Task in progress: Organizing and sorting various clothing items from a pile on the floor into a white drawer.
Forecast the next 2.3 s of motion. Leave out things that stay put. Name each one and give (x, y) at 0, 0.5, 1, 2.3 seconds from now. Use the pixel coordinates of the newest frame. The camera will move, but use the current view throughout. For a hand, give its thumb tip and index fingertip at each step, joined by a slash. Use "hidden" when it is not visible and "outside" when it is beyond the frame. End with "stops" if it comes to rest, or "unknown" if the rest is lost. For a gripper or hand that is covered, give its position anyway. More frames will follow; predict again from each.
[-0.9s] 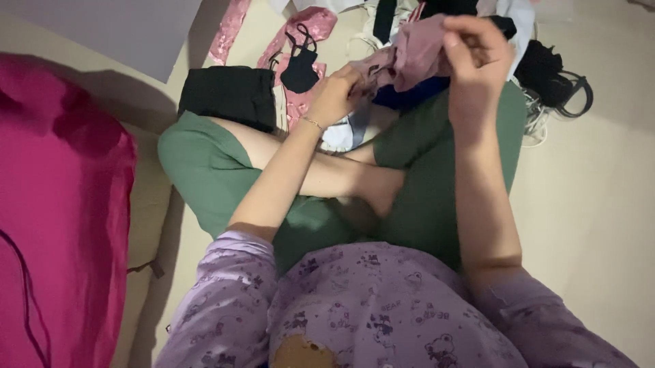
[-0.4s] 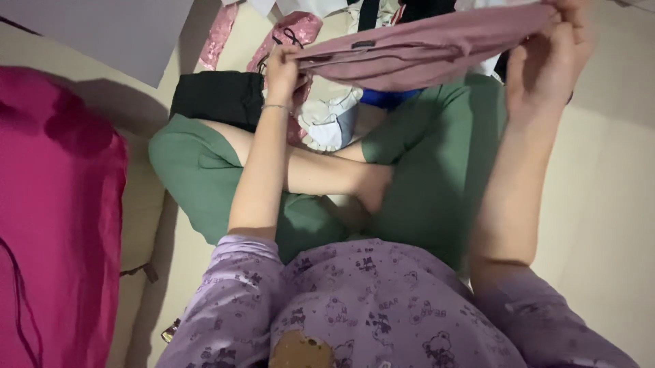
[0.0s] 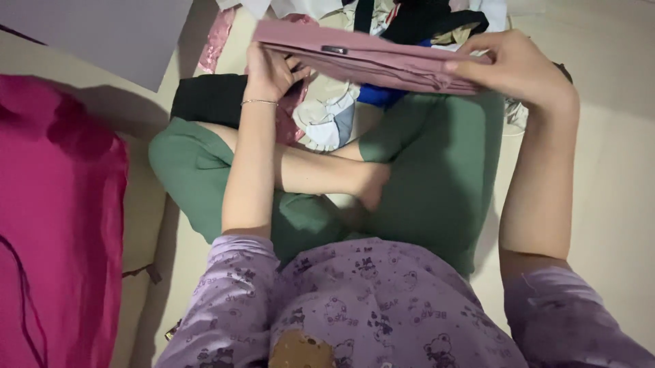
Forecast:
mauve pink underwear: (374, 59) (405, 46) (447, 14) (352, 76)
left hand: (267, 32)/(294, 29) (289, 40)/(293, 21) (331, 15)/outside (251, 104)/(238, 81)
right hand: (447, 64)/(456, 76) (531, 17)/(514, 9) outside (382, 52)/(374, 43)

